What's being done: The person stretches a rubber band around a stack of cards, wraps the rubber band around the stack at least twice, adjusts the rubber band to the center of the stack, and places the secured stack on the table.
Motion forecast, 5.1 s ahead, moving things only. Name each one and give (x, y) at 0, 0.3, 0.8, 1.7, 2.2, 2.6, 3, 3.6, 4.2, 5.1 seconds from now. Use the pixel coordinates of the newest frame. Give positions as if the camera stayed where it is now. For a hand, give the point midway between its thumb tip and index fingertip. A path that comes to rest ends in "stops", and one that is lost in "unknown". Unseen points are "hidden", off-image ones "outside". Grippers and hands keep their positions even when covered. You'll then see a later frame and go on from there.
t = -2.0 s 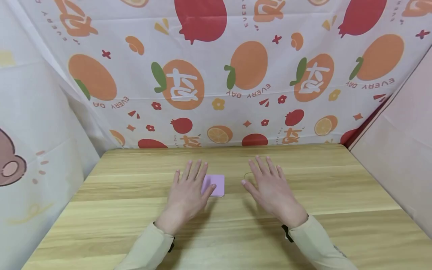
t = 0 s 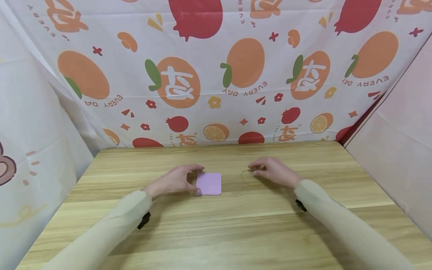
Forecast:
stack of lilac cards: (209, 184) (209, 184) (209, 183) (209, 182) (208, 182) (208, 182) (208, 180) (210, 179) (212, 177) (213, 176)
thin tan rubber band: (249, 177) (249, 177) (249, 178) (249, 178) (249, 178) (249, 179) (251, 178) (253, 176) (260, 174) (253, 168)
right hand: (240, 172) (238, 172) (239, 172) (239, 173) (240, 173) (241, 172) (243, 173) (245, 171) (247, 167) (243, 162)

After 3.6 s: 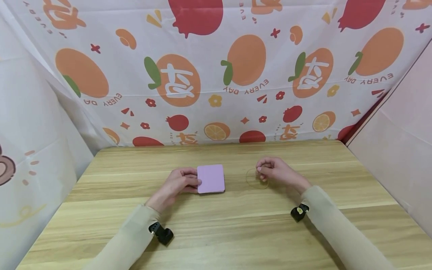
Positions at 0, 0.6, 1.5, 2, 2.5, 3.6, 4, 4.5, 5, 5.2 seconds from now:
stack of lilac cards: (211, 178) (212, 176) (214, 175) (217, 174) (221, 177) (227, 182) (228, 181) (227, 180) (222, 172) (219, 167)
thin tan rubber band: (254, 176) (261, 174) (254, 168) (248, 164) (243, 169) (238, 174) (238, 174) (238, 174) (231, 169) (229, 166)
left hand: (189, 179) (190, 176) (191, 176) (194, 175) (199, 178) (206, 182) (207, 182) (206, 181) (200, 174) (198, 170)
right hand: (246, 170) (248, 167) (244, 162) (235, 163) (228, 168) (226, 174) (227, 174) (225, 176) (220, 184) (220, 185)

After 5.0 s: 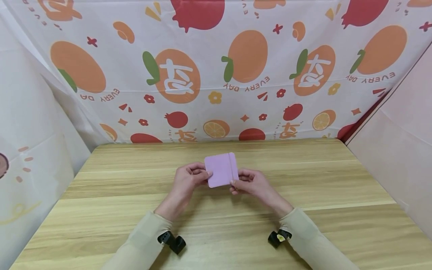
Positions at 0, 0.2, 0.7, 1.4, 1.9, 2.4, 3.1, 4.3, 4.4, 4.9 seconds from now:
stack of lilac cards: (221, 170) (218, 166) (208, 159) (207, 163) (211, 165) (211, 166) (222, 172) (227, 184) (227, 184) (226, 181)
thin tan rubber band: (231, 167) (228, 164) (220, 170) (219, 171) (223, 172) (223, 173) (231, 175) (240, 187) (240, 188) (238, 183)
left hand: (200, 172) (197, 169) (186, 163) (187, 166) (190, 168) (190, 169) (200, 173) (204, 185) (205, 185) (204, 181)
right hand: (219, 182) (219, 184) (212, 202) (209, 181) (218, 172) (220, 178) (225, 176) (221, 177) (221, 178) (224, 179)

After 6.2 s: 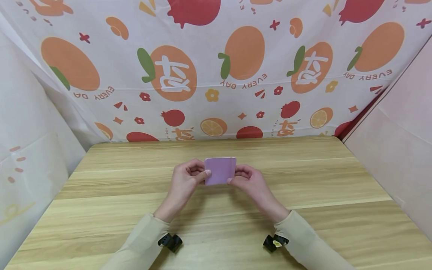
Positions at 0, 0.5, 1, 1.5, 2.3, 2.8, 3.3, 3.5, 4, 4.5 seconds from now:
stack of lilac cards: (220, 171) (220, 170) (222, 172) (216, 166) (214, 166) (216, 169) (217, 172) (219, 174) (222, 178) (225, 181)
thin tan rubber band: (231, 170) (231, 170) (233, 172) (226, 165) (224, 164) (226, 168) (226, 171) (228, 173) (231, 178) (234, 182)
left hand: (198, 172) (198, 171) (200, 172) (194, 169) (193, 169) (195, 171) (196, 174) (198, 175) (201, 178) (204, 181)
right hand: (218, 176) (219, 175) (222, 175) (216, 174) (217, 173) (219, 171) (222, 170) stops

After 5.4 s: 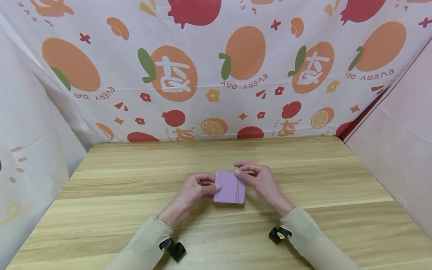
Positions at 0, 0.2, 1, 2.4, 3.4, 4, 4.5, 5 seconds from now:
stack of lilac cards: (230, 187) (228, 184) (215, 171) (223, 179) (230, 191) (225, 183) (219, 175) (219, 174)
thin tan rubber band: (238, 188) (235, 184) (223, 169) (230, 179) (236, 192) (231, 183) (224, 174) (224, 173)
left hand: (209, 186) (206, 183) (193, 172) (201, 180) (209, 190) (203, 183) (197, 176) (197, 174)
right hand: (224, 172) (226, 167) (219, 182) (222, 169) (221, 177) (220, 174) (217, 183) (215, 189)

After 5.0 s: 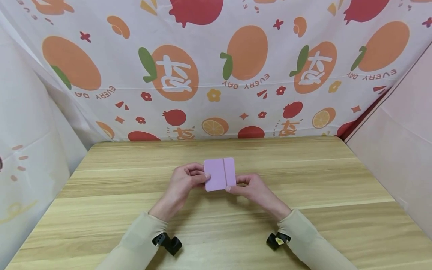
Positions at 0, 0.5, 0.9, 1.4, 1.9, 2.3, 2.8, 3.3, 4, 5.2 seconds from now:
stack of lilac cards: (220, 174) (223, 175) (221, 177) (225, 182) (228, 187) (229, 191) (231, 191) (223, 180) (221, 175) (223, 176)
thin tan rubber band: (225, 173) (227, 175) (225, 177) (229, 182) (232, 188) (233, 191) (234, 192) (225, 180) (223, 175) (224, 176)
left hand: (198, 174) (201, 176) (199, 177) (203, 182) (207, 186) (208, 190) (210, 190) (201, 180) (199, 176) (200, 176)
right hand: (216, 189) (215, 192) (216, 185) (222, 173) (224, 173) (224, 177) (222, 174) (222, 175) (215, 187) (213, 192)

